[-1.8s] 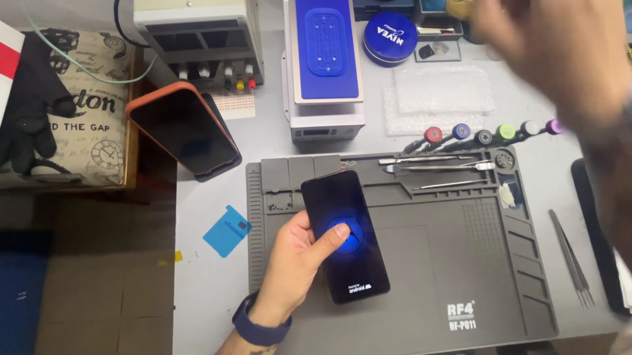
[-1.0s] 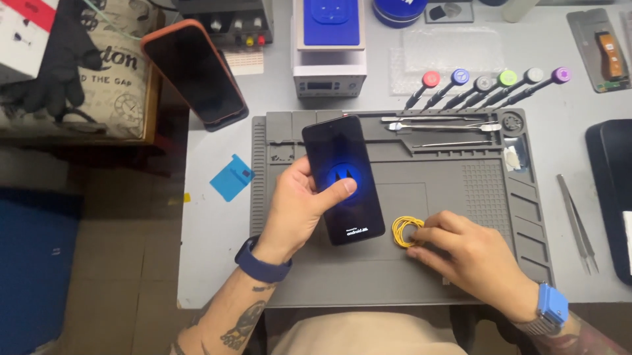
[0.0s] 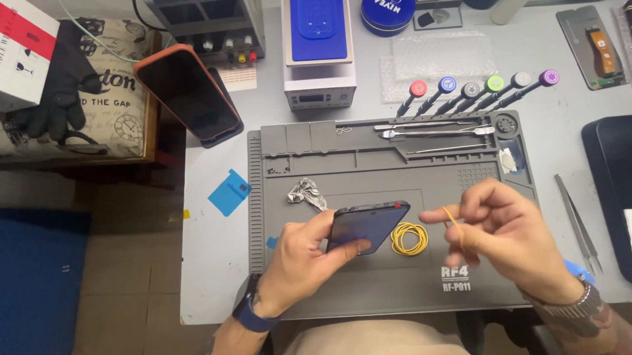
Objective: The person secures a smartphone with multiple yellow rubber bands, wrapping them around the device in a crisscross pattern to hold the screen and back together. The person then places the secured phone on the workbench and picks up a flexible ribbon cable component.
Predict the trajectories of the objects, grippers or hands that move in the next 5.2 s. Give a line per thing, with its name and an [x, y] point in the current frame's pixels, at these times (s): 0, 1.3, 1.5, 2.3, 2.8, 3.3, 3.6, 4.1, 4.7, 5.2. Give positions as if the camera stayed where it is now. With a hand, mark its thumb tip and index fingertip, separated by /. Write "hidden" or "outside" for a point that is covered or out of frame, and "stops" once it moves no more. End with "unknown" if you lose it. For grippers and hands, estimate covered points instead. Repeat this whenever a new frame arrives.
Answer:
black Motorola smartphone: [363, 227] [365, 227] [362, 203] [379, 225] [388, 194] [380, 200] [360, 217] [352, 230] [366, 248] [342, 216]
yellow rubber band: [453, 225] [372, 193] [356, 164] [368, 186] [348, 171] [293, 161] [328, 204] [343, 226] [330, 299] [338, 268]
left hand: [365, 245]/[357, 221] [374, 241]/[372, 213] [375, 213]/[361, 191] [327, 199]/[331, 196] [230, 183]/[252, 230] [282, 160]/[253, 118] [344, 223]/[335, 176] [342, 238]/[335, 226] [351, 219]/[366, 222] [328, 202]/[338, 188]
right hand: [452, 228]/[460, 218] [391, 185]/[381, 163] [371, 188]/[362, 180] [388, 203]/[366, 195] [398, 178]/[388, 154] [393, 204]/[403, 195] [373, 221]/[366, 197] [368, 241]/[360, 226] [369, 283]/[359, 272] [401, 246]/[406, 242]

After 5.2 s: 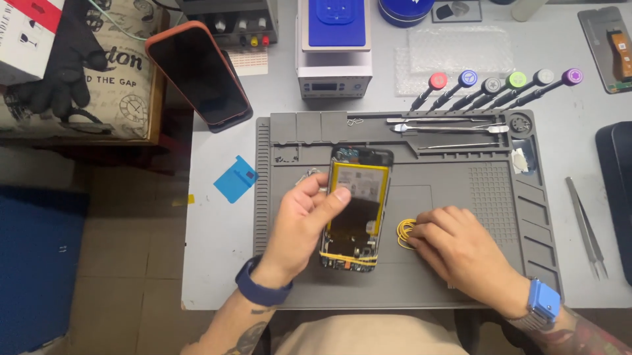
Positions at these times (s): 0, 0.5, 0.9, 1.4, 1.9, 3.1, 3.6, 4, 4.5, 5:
black Motorola smartphone: [355, 207] [373, 231] [386, 248] [403, 289] [387, 233] [394, 217] [391, 240] [344, 174] [342, 172] [339, 173]
yellow rubber band: [349, 259] [350, 278] [353, 289] [365, 329] [330, 260] hidden [407, 183] [335, 121] [326, 121] [325, 125]
yellow rubber band: hidden [463, 203] [434, 219] [420, 261] [362, 178] [391, 205] [379, 261] [356, 221] [358, 216] [366, 215]
left hand: [343, 192]/[352, 179] [365, 216]/[369, 210] [385, 240]/[390, 233] [418, 322]/[414, 230] [283, 163]/[316, 140] [391, 209]/[387, 197] [342, 194]/[376, 228] [348, 199]/[354, 188] [347, 199]/[349, 187] [354, 207]/[351, 190]
right hand: [411, 241]/[416, 237] [470, 207]/[470, 196] [430, 242]/[414, 196] [413, 270]/[395, 222] [427, 220]/[427, 192] [403, 225]/[395, 188] [422, 235]/[409, 219] [423, 254]/[425, 235] [434, 249]/[432, 245] [429, 247]/[425, 243]

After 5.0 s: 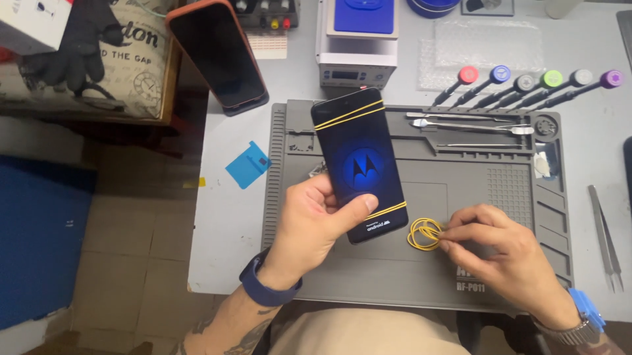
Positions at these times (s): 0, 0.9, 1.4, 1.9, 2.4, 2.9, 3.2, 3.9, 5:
black Motorola smartphone: [359, 166] [402, 210] [423, 243] [428, 281] [429, 202] [428, 185] [395, 218] [406, 233] [415, 231]
yellow rubber band: [349, 114] [411, 166] [446, 212] [433, 259] [478, 188] [446, 158] [373, 212] hidden [357, 236]
yellow rubber band: [385, 211] [403, 259] [406, 287] [425, 321] [372, 229] [410, 229] [414, 238] [424, 262] [458, 228]
yellow rubber band: [433, 233] [496, 231] [459, 207] [430, 264] [370, 151] [371, 154] [409, 217] [390, 227] [385, 232]
left hand: [374, 202]/[371, 184] [393, 242]/[380, 244] [400, 266]/[371, 256] [444, 340]/[414, 223] [359, 161]/[351, 86] [424, 181]/[399, 91] [428, 250]/[430, 186] [386, 200]/[385, 197] [386, 228]/[385, 206]
right hand: [445, 247]/[440, 243] [495, 231]/[496, 215] [439, 238]/[428, 176] [426, 276]/[408, 203] [450, 214]/[482, 153] [440, 215]/[462, 161] [422, 235]/[415, 202] [411, 243]/[416, 197] [434, 216]/[427, 182]

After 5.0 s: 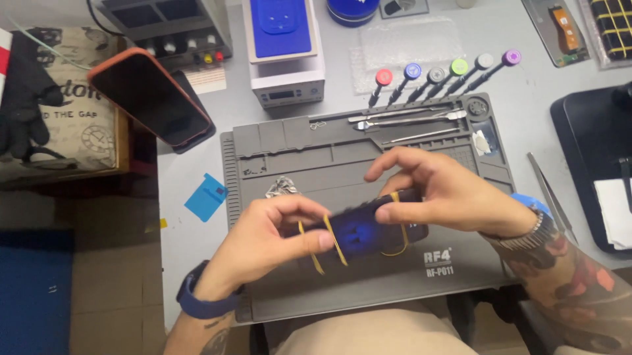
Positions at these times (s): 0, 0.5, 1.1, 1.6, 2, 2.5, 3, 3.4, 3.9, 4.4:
black Motorola smartphone: [363, 233] [318, 218] [328, 214] [331, 218] [345, 229] [353, 249] [372, 220] [356, 195] [350, 202] [361, 211]
yellow rubber band: [310, 248] [317, 264] [325, 260] [324, 264] [329, 273] [348, 287] [349, 267] [322, 233] [368, 246] hidden
yellow rubber band: [401, 222] [318, 184] [331, 178] [334, 185] [355, 197] [355, 217] [384, 194] [373, 173] [344, 174] [331, 199]
yellow rubber band: [336, 240] [318, 243] [327, 238] [327, 242] [341, 254] [350, 269] [358, 249] [335, 219] [355, 232] [380, 228]
yellow rubber band: hidden hidden hidden [412, 211] [382, 193] [369, 204] [311, 210] [292, 170] [312, 176] [355, 203]
left hand: [334, 236]/[333, 214] [310, 218]/[313, 202] [317, 209]/[321, 184] [317, 213]/[321, 190] [332, 222]/[327, 177] [337, 219]/[330, 170] [247, 200]/[256, 221] [271, 170]/[244, 121] [334, 192]/[312, 134] [343, 214]/[339, 190]
right hand: [376, 215]/[367, 184] [396, 251]/[398, 238] [390, 258]/[393, 254] [419, 207]/[414, 199] [373, 222]/[370, 166] [361, 232]/[356, 171] [382, 221]/[378, 174] [372, 194]/[384, 149] [370, 204]/[374, 164] [370, 208]/[370, 192]

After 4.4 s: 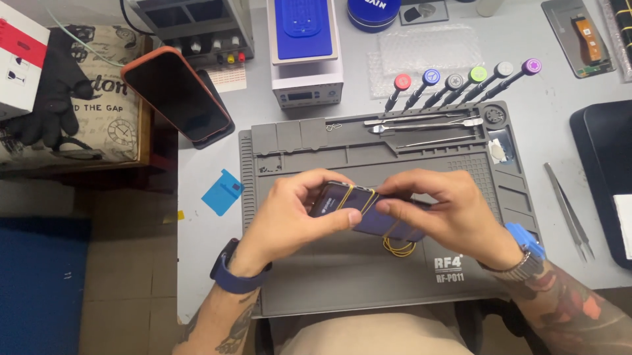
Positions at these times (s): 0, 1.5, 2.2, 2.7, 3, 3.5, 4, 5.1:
black Motorola smartphone: [373, 212] [339, 178] [359, 272] [413, 182] [404, 163] [366, 176] [354, 221] [362, 187]
yellow rubber band: hidden [359, 139] [397, 143] [433, 146] [432, 132] hidden hidden [335, 161]
yellow rubber band: [345, 198] [319, 219] [372, 291] [383, 229] [362, 207] hidden hidden [390, 228]
yellow rubber band: [391, 229] [347, 163] [382, 169] [415, 174] [408, 159] hidden hidden [355, 179]
yellow rubber band: [367, 203] [329, 198] [358, 280] [392, 212] [375, 192] hidden hidden [383, 209]
yellow rubber band: hidden [424, 196] [388, 193] [350, 191] [330, 152] [311, 165] [364, 213] [371, 190]
left hand: [355, 213]/[352, 190] [318, 198]/[311, 185] [411, 275]/[378, 207] [187, 144]/[264, 205] [289, 168]/[284, 102] [361, 182]/[307, 94] [368, 230]/[362, 210] [346, 212]/[342, 197]
right hand: [382, 210]/[383, 193] [403, 191]/[402, 181] [368, 256]/[363, 191] [428, 199]/[439, 153] [417, 187]/[434, 141] [394, 212]/[420, 168] [394, 227]/[372, 213] [409, 197]/[395, 162]

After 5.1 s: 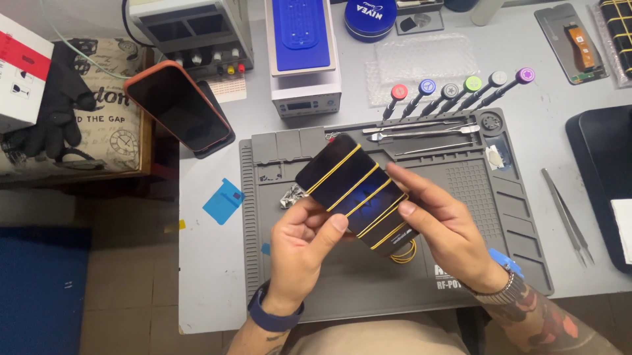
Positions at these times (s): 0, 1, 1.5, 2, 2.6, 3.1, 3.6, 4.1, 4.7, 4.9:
black Motorola smartphone: [359, 195] [344, 180] [333, 177] [329, 178] [317, 216] [319, 229] [319, 214] [316, 234] stops
yellow rubber band: [333, 170] [321, 143] [304, 141] [302, 142] [267, 191] [268, 193] [268, 212] [270, 232] [267, 234] [271, 239]
yellow rubber band: [388, 236] [369, 219] [369, 209] [362, 217] [368, 235] [365, 250] [371, 220] [370, 245] [363, 235] [365, 235]
yellow rubber band: [353, 187] [336, 166] [320, 162] [320, 163] [295, 202] [293, 208] [300, 214] [303, 236] stops
yellow rubber band: [381, 217] [365, 200] [350, 198] [353, 197] [345, 225] [341, 235] [350, 218] [351, 242] [344, 235] [346, 236]
yellow rubber band: [368, 198] [346, 181] [332, 176] [331, 179] [315, 209] [312, 216] [319, 214] [322, 238] stops
left hand: [344, 220]/[340, 205] [339, 208]/[320, 167] [343, 221]/[313, 165] [326, 212]/[305, 168] [307, 251]/[324, 168] [291, 255]/[327, 174] [336, 244]/[308, 177] [336, 284]/[312, 185] [335, 277]/[304, 190] [336, 281]/[308, 192]
right hand: [406, 205]/[392, 170] [396, 207]/[387, 172] [392, 222]/[388, 192] [393, 221]/[384, 190] [410, 237]/[375, 206] [404, 249]/[381, 216] [387, 249]/[378, 178] [378, 288]/[366, 191] [366, 272]/[363, 191] [372, 271]/[362, 192]

